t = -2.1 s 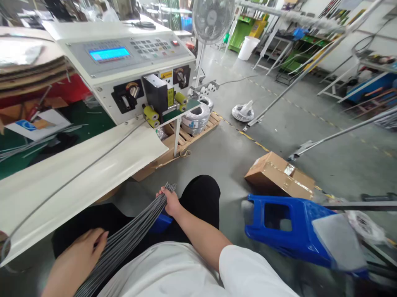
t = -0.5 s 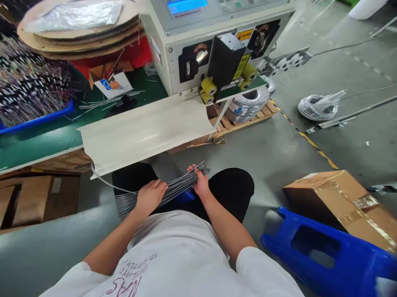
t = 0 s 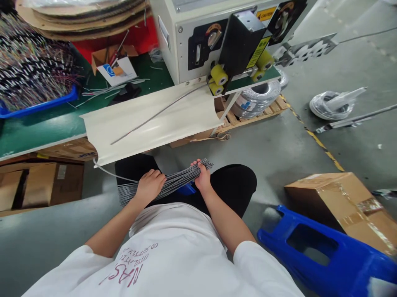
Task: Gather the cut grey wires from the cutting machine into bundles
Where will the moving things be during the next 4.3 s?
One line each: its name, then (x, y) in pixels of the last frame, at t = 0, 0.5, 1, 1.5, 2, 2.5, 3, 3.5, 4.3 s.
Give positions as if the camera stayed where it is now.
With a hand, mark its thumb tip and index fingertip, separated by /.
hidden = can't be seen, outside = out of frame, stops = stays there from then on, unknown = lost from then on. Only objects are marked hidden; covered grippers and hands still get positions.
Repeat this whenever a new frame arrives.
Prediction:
bundle of grey wires: (152, 186) (148, 191) (154, 188) (161, 187) (154, 190) (151, 188) (159, 189) (158, 188) (163, 187)
single grey wire: (133, 181) (115, 185) hidden hidden hidden hidden hidden hidden hidden
single grey wire: (158, 113) (158, 113) (158, 113) (146, 136) (140, 156) (135, 183) (118, 188) hidden hidden
single grey wire: hidden hidden hidden hidden hidden (180, 95) (180, 95) (180, 95) (151, 141)
left hand: (165, 179)/(163, 181) (133, 177)/(131, 180) (174, 159)/(178, 158) (171, 128)/(167, 111) (155, 155)/(153, 153) (167, 183)/(165, 184) (149, 185)/(148, 173) unknown

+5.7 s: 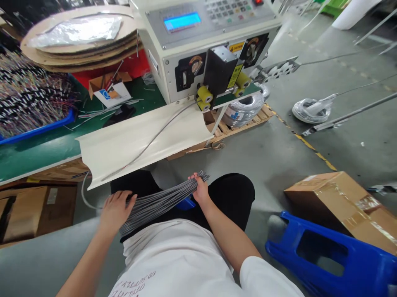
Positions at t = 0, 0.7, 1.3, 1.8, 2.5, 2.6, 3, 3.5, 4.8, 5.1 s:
bundle of grey wires: (149, 208) (158, 205) (159, 204) (152, 206) (146, 207) (146, 207) (152, 206) (152, 206) (151, 202) (149, 203)
single grey wire: (149, 144) (149, 144) (140, 150) (136, 174) (130, 204) (130, 205) (126, 206) hidden hidden hidden
single grey wire: hidden hidden hidden hidden (164, 117) (164, 117) (164, 117) (164, 117) (144, 195) (131, 201)
left hand: (136, 197)/(133, 194) (169, 156)/(173, 148) (166, 146)/(158, 135) (153, 171)/(153, 171) (158, 200)/(156, 204) (158, 201)/(156, 204) (147, 200)/(142, 200) unknown

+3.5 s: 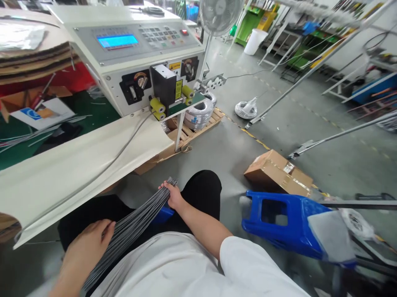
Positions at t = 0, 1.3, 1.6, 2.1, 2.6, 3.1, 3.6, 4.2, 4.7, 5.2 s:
bundle of grey wires: (124, 232) (122, 228) (120, 230) (120, 231) (120, 236) (130, 228) (134, 224) (127, 229) (121, 231) (120, 230)
single grey wire: (93, 179) (110, 225) (95, 236) (92, 237) hidden hidden hidden hidden hidden hidden
single grey wire: hidden hidden hidden (87, 178) (87, 178) (87, 178) (107, 175) (105, 210) (99, 236) (96, 238)

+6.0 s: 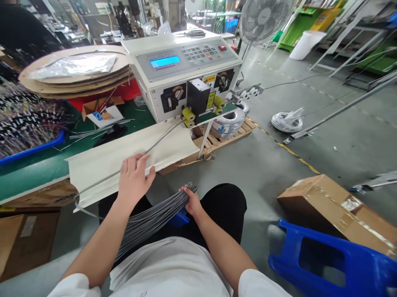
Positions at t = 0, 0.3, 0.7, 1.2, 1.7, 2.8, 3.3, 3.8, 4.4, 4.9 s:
bundle of grey wires: (148, 223) (148, 221) (145, 221) (145, 219) (143, 221) (108, 212) hidden hidden hidden hidden
single grey wire: (130, 167) (136, 165) (136, 176) (130, 217) (125, 220) hidden hidden hidden hidden hidden
left hand: (152, 170)/(150, 159) (159, 159)/(152, 143) (160, 159)/(154, 152) (160, 208)/(155, 214) (157, 213)/(155, 216) unknown
right hand: (185, 187)/(186, 186) (185, 186)/(186, 186) (185, 185)/(186, 185) (185, 186)/(185, 184) (185, 188)/(186, 186) (122, 238)/(117, 228) unknown

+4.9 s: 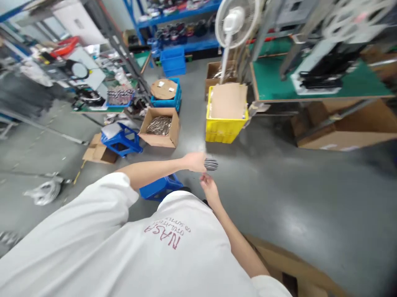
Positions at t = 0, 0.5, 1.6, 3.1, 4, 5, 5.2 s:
bundle of grey wires: (210, 165) (214, 156) (229, 160) (252, 171) (260, 174) (345, 169) outside
left hand: (205, 174)/(203, 170) (203, 159)/(205, 151) (184, 159)/(188, 159) (197, 158)/(201, 157) (201, 155)/(208, 153) (215, 150)/(223, 150) (241, 147)/(252, 147)
right hand: (205, 182)/(205, 178) (203, 151)/(204, 146) (250, 158)/(253, 159) (277, 165)/(281, 169) (270, 171)/(273, 174) (299, 159)/(304, 161) (273, 159)/(276, 162)

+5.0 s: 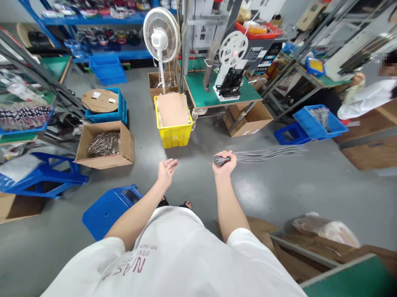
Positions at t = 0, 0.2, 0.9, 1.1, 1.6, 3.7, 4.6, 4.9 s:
bundle of grey wires: (248, 155) (272, 149) (183, 185) (186, 183) (240, 170) (362, 253) outside outside
left hand: (167, 161)/(175, 159) (187, 153)/(196, 151) (128, 182)/(136, 178) (141, 172)/(149, 170) (163, 161)/(172, 159) (382, 220)/(376, 214) outside outside
right hand: (226, 154)/(229, 155) (210, 159)/(213, 160) (211, 172)/(214, 174) (213, 170)/(217, 173) (221, 163)/(223, 166) outside outside outside

